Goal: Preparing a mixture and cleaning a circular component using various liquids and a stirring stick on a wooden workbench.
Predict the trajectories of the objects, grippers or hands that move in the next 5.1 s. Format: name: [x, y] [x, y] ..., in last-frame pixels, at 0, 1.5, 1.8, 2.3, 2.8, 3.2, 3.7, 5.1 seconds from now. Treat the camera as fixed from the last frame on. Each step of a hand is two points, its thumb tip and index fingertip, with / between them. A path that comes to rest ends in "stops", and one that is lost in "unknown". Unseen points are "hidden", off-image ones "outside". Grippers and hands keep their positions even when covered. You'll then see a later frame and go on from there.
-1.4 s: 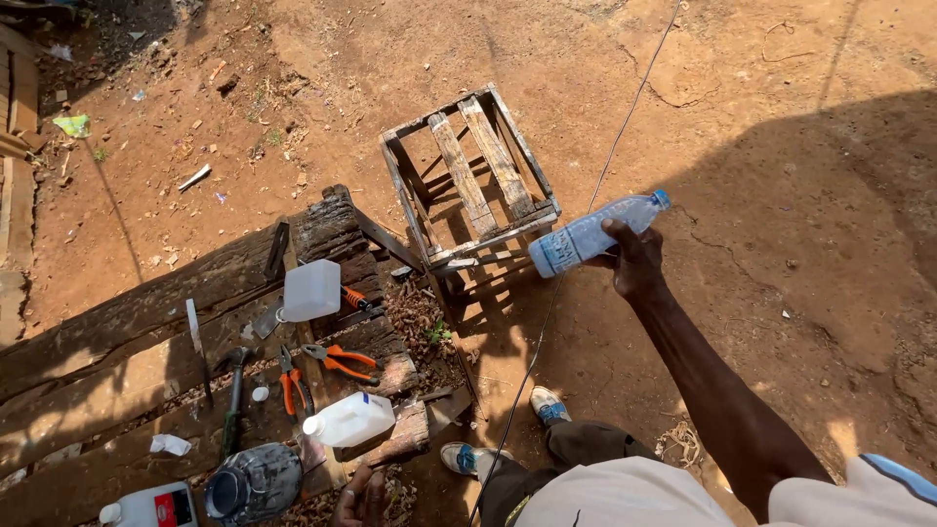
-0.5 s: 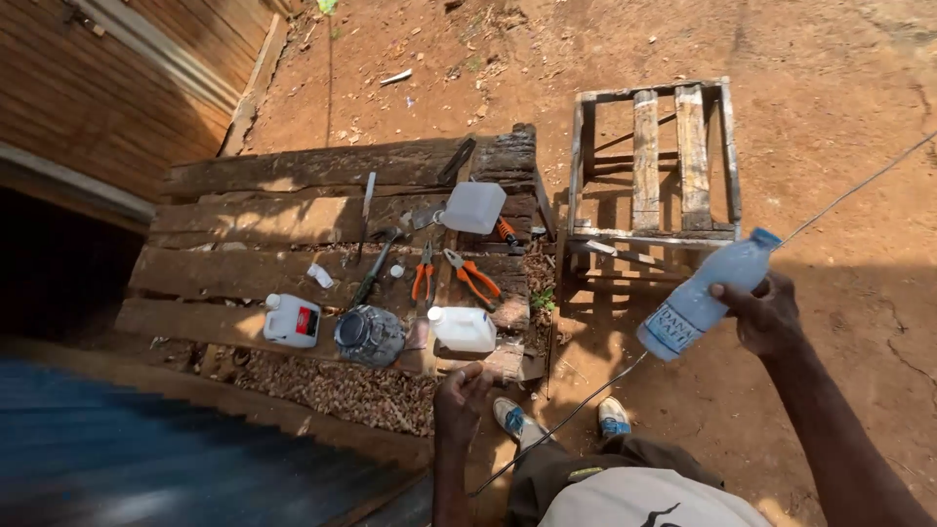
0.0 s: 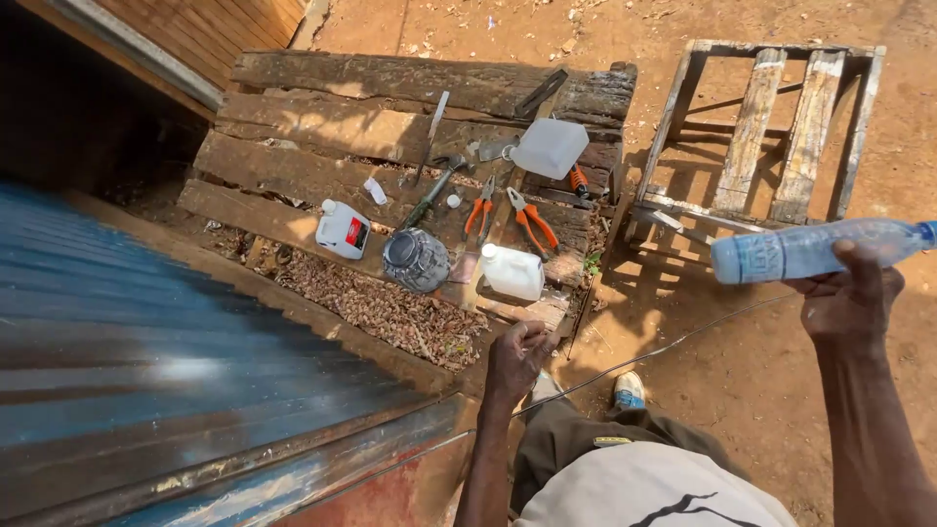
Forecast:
clear blue plastic water bottle: [823, 250] [445, 285] [441, 287] [458, 288] [456, 320] [450, 321] [392, 315] [356, 259]
small blue bottle cap: [930, 233] [459, 250] [446, 248] [447, 252] [448, 255] [477, 222] [558, 220] [627, 222]
left hand: [557, 336]/[546, 329] [453, 312]/[430, 287] [456, 317]/[425, 286] [475, 314]/[443, 286] [472, 337]/[473, 310] [467, 324]/[464, 311] [406, 300]/[388, 302] [368, 267]/[368, 264]
right hand: [841, 242]/[842, 245] [446, 238]/[461, 254] [433, 238]/[474, 245] [446, 250]/[489, 250] [448, 260]/[437, 259] [493, 231]/[472, 219] [566, 229]/[559, 212] [630, 240]/[629, 217]

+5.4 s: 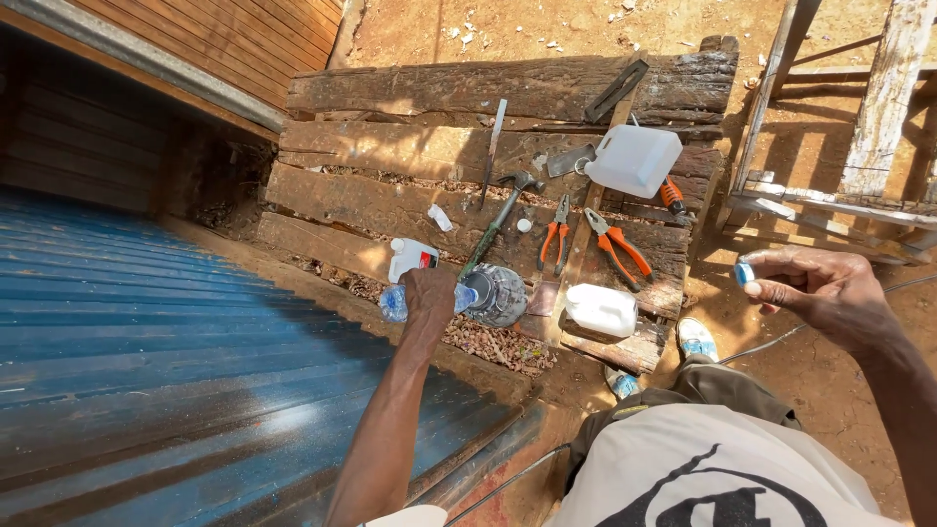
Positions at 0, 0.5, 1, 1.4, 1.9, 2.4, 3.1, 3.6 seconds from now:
clear blue plastic water bottle: [426, 302] [429, 304] [427, 303] [430, 310] [429, 324] [457, 339] [545, 340] [555, 337]
small blue bottle cap: [744, 274] [745, 271] [741, 268] [746, 270] [724, 263] [679, 264] [542, 307] [555, 310]
left hand: [442, 299]/[438, 293] [447, 300]/[438, 299] [439, 299]/[438, 298] [442, 306]/[438, 302] [444, 314]/[440, 315] [475, 335]/[450, 336] [564, 356]/[537, 328] [570, 356]/[546, 320]
right hand: [751, 296]/[748, 265] [749, 291]/[749, 262] [746, 290]/[746, 264] [751, 290]/[750, 265] [730, 284]/[728, 259] [687, 279]/[679, 254] [555, 310]/[538, 296] [568, 317]/[556, 299]

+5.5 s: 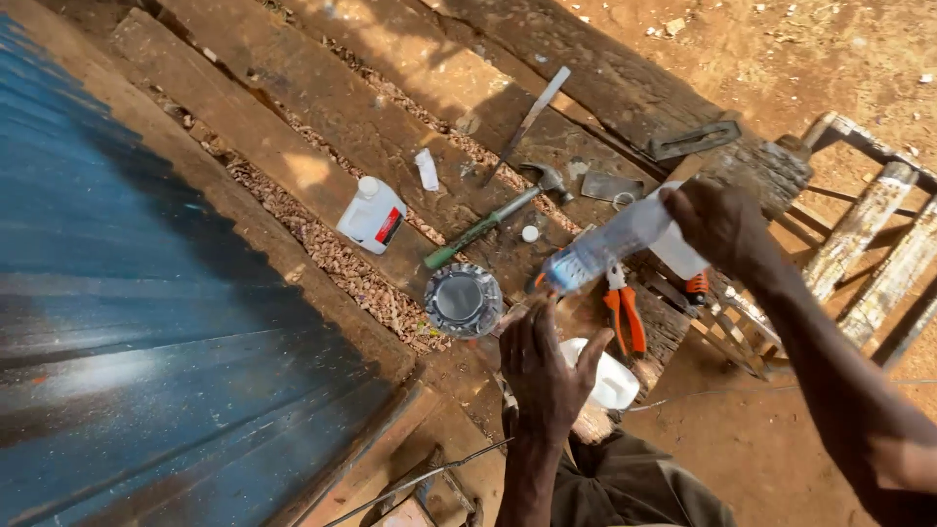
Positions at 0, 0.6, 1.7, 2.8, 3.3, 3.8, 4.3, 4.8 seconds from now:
clear blue plastic water bottle: [609, 243] [598, 191] stops
thin flat stirring stick with grey tip: [524, 126] [522, 123] [476, 283] [461, 308] [445, 317] [434, 297] [446, 299] [446, 320]
left hand: [602, 331]/[544, 299] [508, 341]/[430, 323] [512, 329]/[432, 307] stops
right hand: [665, 196]/[671, 221] [515, 152]/[520, 155] [485, 285]/[488, 274] [471, 309]/[465, 310] [457, 313]/[450, 313] [447, 299]/[438, 299] [454, 303]/[450, 308] [464, 317]/[452, 317]

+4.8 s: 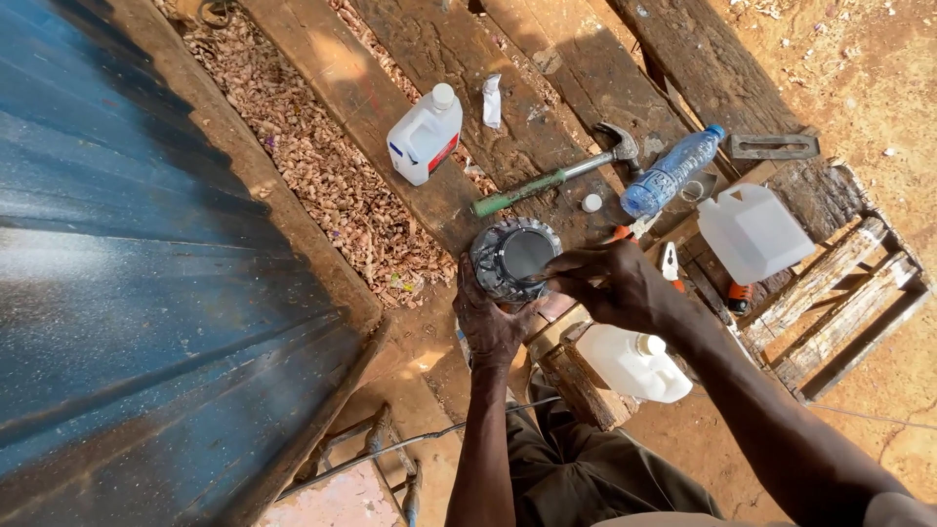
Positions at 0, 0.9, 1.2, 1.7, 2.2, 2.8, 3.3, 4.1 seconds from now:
thin flat stirring stick with grey tip: [539, 277] [534, 269] [539, 265] [530, 273] [526, 257] [529, 258] [541, 275] [538, 270]
right hand: [551, 277]/[536, 275] [540, 273]/[528, 269] [545, 270]/[537, 271] [535, 269]/[530, 267] [532, 263]/[533, 269] [537, 267]/[521, 265] [545, 278]/[533, 275] [540, 271]/[534, 268]

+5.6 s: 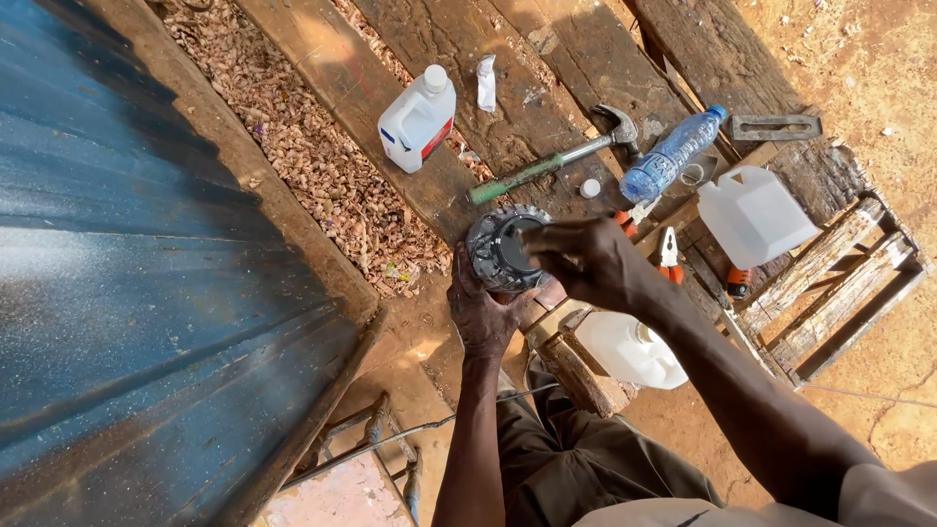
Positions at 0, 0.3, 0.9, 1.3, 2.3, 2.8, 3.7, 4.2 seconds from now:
thin flat stirring stick with grey tip: [521, 239] [531, 227] [535, 262] [537, 235] [540, 250] [537, 264] [546, 237] [533, 226]
right hand: [535, 255]/[517, 251] [543, 242]/[529, 234] [545, 262]/[528, 261] [539, 244]/[531, 246] [539, 253]/[538, 253] [544, 264]/[536, 262] [549, 249]/[535, 246] [541, 246]/[529, 242]

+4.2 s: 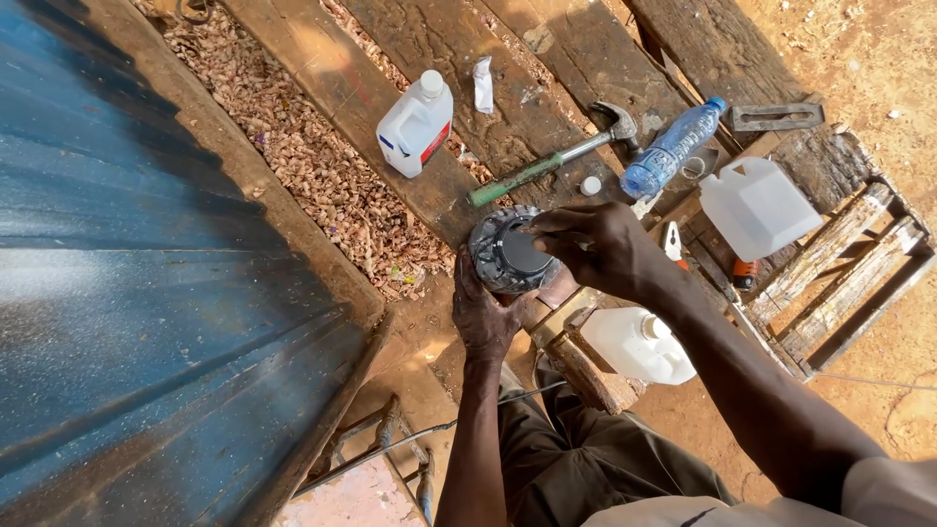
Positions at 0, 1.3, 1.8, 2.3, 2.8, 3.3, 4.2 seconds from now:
thin flat stirring stick with grey tip: [531, 230] [527, 231] [535, 226] [563, 236] [607, 253] [617, 283] [657, 241]
right hand: [540, 249]/[528, 246] [528, 235]/[523, 228] [544, 238]/[537, 236] [564, 238]/[566, 245] [635, 267]/[625, 259] [621, 290]/[607, 289] [661, 232]/[657, 241]

